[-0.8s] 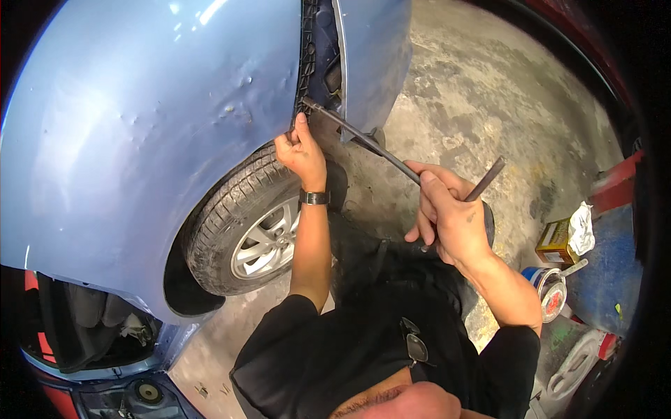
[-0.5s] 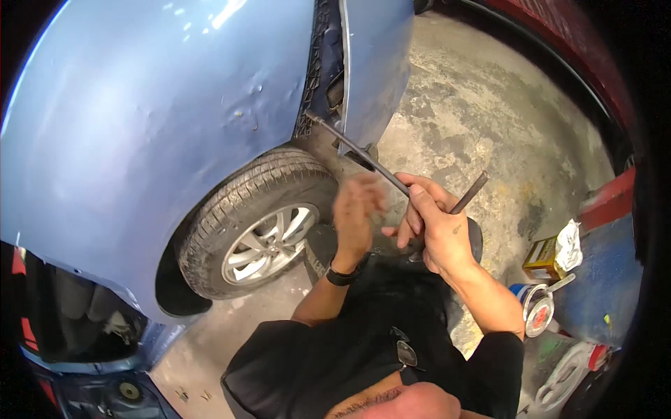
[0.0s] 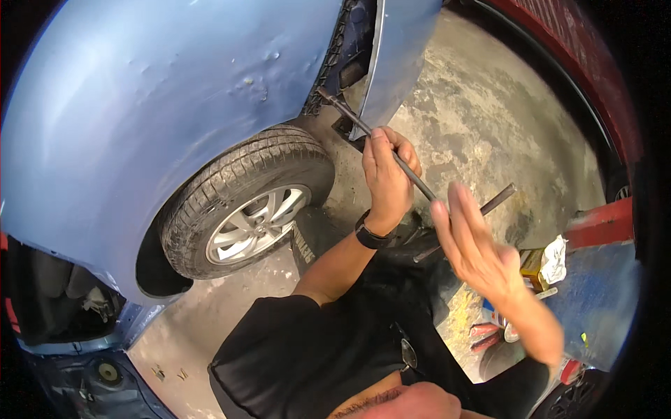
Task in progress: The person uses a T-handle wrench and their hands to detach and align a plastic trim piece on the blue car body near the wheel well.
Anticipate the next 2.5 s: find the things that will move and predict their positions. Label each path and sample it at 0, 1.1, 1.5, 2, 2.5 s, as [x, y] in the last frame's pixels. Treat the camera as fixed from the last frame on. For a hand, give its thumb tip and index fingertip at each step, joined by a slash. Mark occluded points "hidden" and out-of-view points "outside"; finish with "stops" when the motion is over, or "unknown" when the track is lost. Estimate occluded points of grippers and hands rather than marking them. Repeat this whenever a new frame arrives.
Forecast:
left hand: [376, 128]/[396, 144] [376, 111]/[394, 129] [374, 109]/[392, 121] [366, 109]/[383, 118] [367, 107]/[384, 120]
right hand: [459, 224]/[452, 204] [501, 206]/[483, 213] [484, 209]/[467, 232] [469, 227]/[461, 237] [467, 229]/[471, 214]

